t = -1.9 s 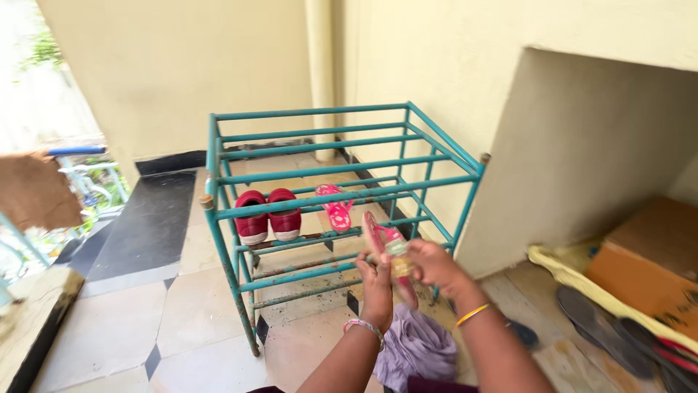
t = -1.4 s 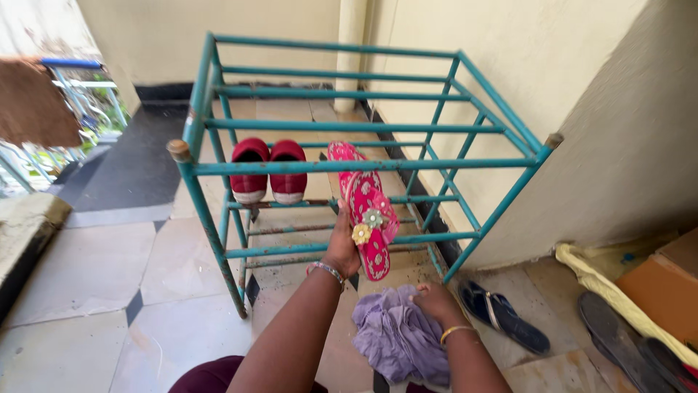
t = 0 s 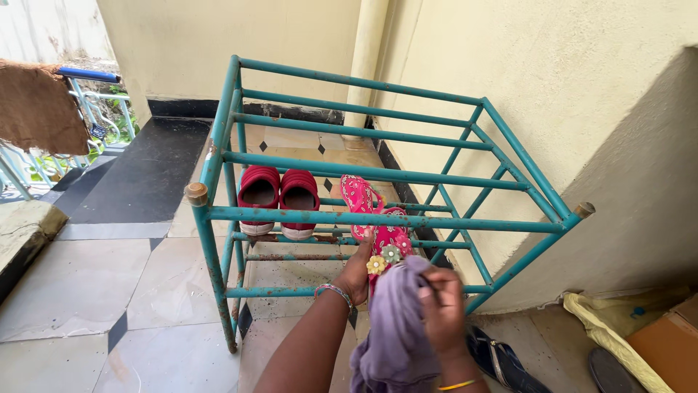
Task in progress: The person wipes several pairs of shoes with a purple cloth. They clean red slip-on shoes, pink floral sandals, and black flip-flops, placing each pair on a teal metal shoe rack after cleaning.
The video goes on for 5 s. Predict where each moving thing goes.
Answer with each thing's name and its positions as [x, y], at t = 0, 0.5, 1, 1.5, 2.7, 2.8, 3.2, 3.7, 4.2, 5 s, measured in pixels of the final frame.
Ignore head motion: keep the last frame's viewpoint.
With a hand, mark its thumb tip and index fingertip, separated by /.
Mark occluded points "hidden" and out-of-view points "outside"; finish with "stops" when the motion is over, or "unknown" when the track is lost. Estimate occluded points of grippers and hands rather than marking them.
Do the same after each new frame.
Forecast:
pink floral sandal with yellow and green flowers: [390, 246] [403, 259] [380, 265] [382, 264] [404, 273] [398, 273] [396, 272] [384, 254] [392, 241] [386, 244]
purple cloth: [395, 327] [373, 344] [390, 357] [438, 330] [389, 337] [387, 338] [385, 335] [381, 351] [380, 340] [378, 340]
left hand: [366, 231]/[398, 241] [384, 232]/[408, 237] [362, 228]/[392, 237] [368, 226]/[397, 242] [397, 240]/[408, 240] [394, 238]/[410, 241] [391, 234]/[411, 245] [369, 221]/[398, 234] [386, 233]/[383, 236] [383, 235]/[386, 239]
right hand: [423, 286]/[430, 274] [383, 293]/[389, 267] [420, 330]/[408, 318] [489, 277]/[497, 279] [379, 290]/[388, 261] [375, 297]/[381, 265] [372, 294]/[389, 265] [388, 314]/[384, 316] [371, 294]/[386, 263] [375, 299]/[377, 277]

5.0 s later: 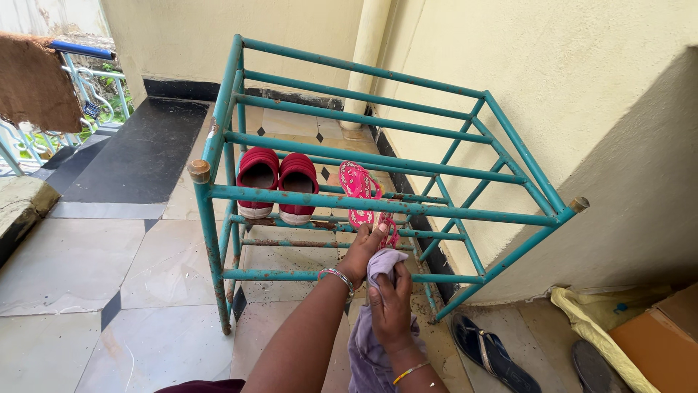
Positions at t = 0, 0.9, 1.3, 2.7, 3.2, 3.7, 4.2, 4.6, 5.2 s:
pink floral sandal with yellow and green flowers: [385, 235] [385, 238] [386, 262] [382, 265] [387, 262] [381, 258] stops
purple cloth: [373, 327] [380, 331] [395, 325] [379, 332] [408, 319] [389, 316] [392, 317] [399, 326] [391, 329]
left hand: [383, 225]/[385, 230] [380, 225]/[388, 227] [386, 229]/[395, 228] [388, 232]/[399, 233] [397, 247]/[395, 233] [390, 242]/[391, 229] [387, 234]/[400, 238] [381, 232]/[392, 236] [388, 240]/[399, 237]
right hand: [372, 288]/[374, 267] [394, 294]/[380, 278] [408, 276]/[413, 251] [390, 288]/[392, 260] [440, 277]/[444, 253] [404, 284]/[401, 267] [387, 282]/[397, 251] [424, 277]/[423, 263] [398, 288]/[390, 277]

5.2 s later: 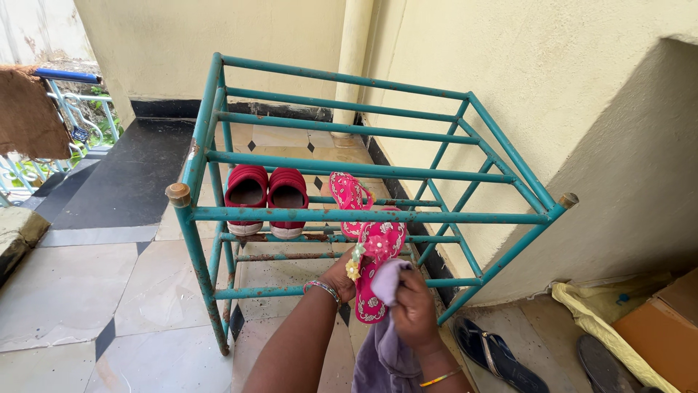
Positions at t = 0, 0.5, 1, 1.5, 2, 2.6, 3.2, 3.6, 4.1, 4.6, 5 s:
pink floral sandal with yellow and green flowers: [374, 264] [373, 267] [370, 266] [377, 266] [378, 276] [369, 296] [380, 276] [377, 276] [373, 272] [371, 274] [380, 275]
purple cloth: [386, 338] [386, 339] [383, 335] [397, 336] [395, 324] [394, 322] [401, 319] [396, 326] [401, 328] [392, 332] [415, 318]
left hand: [378, 249]/[389, 245] [372, 251]/[390, 245] [357, 235]/[383, 243] [373, 247]/[383, 242] [392, 275]/[398, 244] [397, 277]/[404, 242] [389, 274]/[393, 244] [390, 268]/[397, 261] [381, 262]/[389, 250] [383, 261]/[393, 254] [390, 277]/[397, 249]
right hand: [391, 296]/[382, 286] [392, 288]/[385, 265] [388, 291]/[390, 262] [427, 289]/[422, 276] [404, 267]/[402, 241] [402, 270]/[397, 256] [427, 264]/[422, 249] [401, 263]/[405, 237] [425, 272]/[418, 253] [409, 278]/[399, 258] [442, 265]/[440, 251]

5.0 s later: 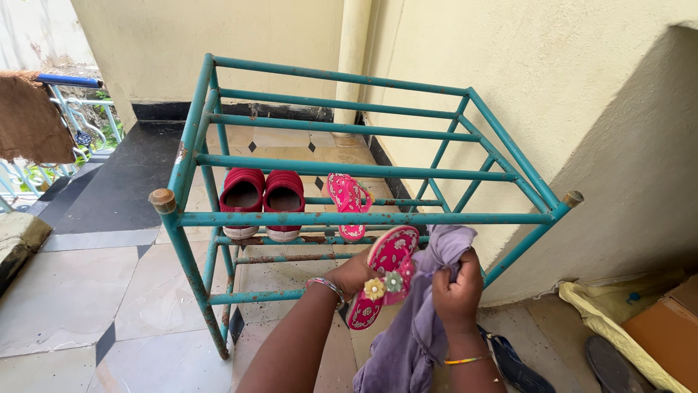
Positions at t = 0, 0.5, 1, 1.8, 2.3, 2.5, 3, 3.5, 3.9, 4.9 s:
pink floral sandal with yellow and green flowers: [382, 277] [381, 290] [377, 282] [377, 279] [367, 261] [369, 250] [369, 258] [366, 249] [363, 248] [373, 260]
purple cloth: [417, 322] [401, 323] [398, 329] [396, 337] [388, 333] [378, 347] [397, 338] [409, 338] [384, 361] [425, 342]
left hand: [392, 279]/[399, 250] [398, 286]/[404, 244] [396, 276]/[399, 253] [388, 262]/[395, 248] [369, 237]/[383, 239] [346, 225]/[379, 237] [346, 223]/[374, 228] [336, 224]/[370, 228] [336, 224]/[368, 228] [347, 231]/[375, 236]
right hand: [445, 267]/[443, 253] [421, 264]/[414, 244] [409, 264]/[408, 239] [410, 275]/[401, 244] [389, 285]/[388, 255] [353, 309]/[365, 263] [398, 299]/[385, 280] [425, 290]/[412, 275] [406, 338]/[392, 342] [458, 291]/[441, 267]

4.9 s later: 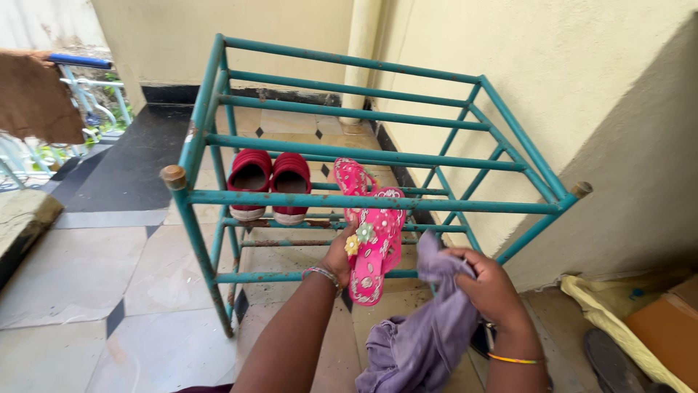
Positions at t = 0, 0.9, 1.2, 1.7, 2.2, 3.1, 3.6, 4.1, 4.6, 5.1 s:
pink floral sandal with yellow and green flowers: [375, 247] [394, 263] [393, 271] [390, 261] [375, 248] [319, 179] stops
purple cloth: [423, 327] [428, 302] [412, 315] [418, 315] [386, 351] stops
left hand: [351, 217]/[378, 223] [403, 262]/[401, 221] [406, 280]/[407, 218] [400, 257]/[395, 215] [361, 213]/[383, 216] [327, 243]/[317, 239] stops
right hand: [458, 279]/[442, 255] [453, 261]/[443, 240] [438, 261]/[431, 246] [454, 260]/[445, 227] [363, 295]/[400, 234] [321, 206]/[329, 185] [328, 209]/[333, 191] [344, 212]/[362, 206] [341, 217]/[357, 200] [345, 215]/[364, 205]

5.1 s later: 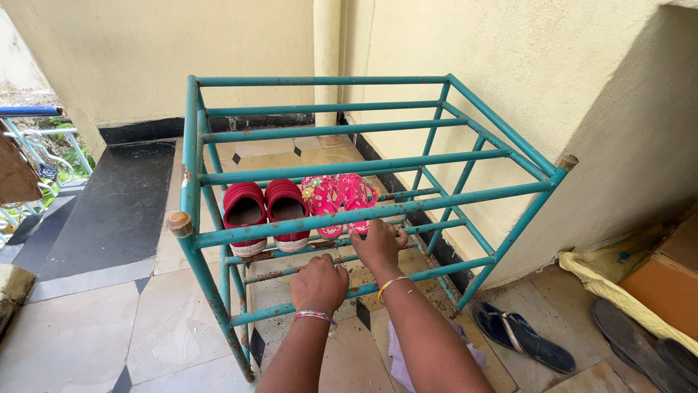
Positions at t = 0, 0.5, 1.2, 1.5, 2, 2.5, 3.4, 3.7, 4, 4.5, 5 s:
purple cloth: [408, 358] [408, 358] [408, 358] [408, 358] [408, 358] [408, 358] [408, 358] [408, 358] [431, 364] [445, 350] [448, 338]
black flip-flop with red strap: hidden outside outside outside outside outside [601, 307] [526, 310] [446, 295] [408, 280] [412, 292]
left hand: [340, 266]/[329, 268] [342, 266]/[333, 268] [539, 329]/[531, 306] [576, 354]/[568, 333] [580, 358]/[574, 339] [582, 366]/[577, 349] [564, 336]/[532, 257] [504, 325]/[478, 254] [439, 290]/[420, 245] [381, 238]/[416, 247] [402, 262]/[426, 261]
right hand: [352, 234]/[368, 220] [377, 248]/[381, 227] [593, 306]/[598, 295] outside outside outside [574, 294]/[561, 282] [478, 302]/[474, 305] [462, 366]/[471, 347] [507, 323]/[508, 322] [501, 285]/[510, 283]

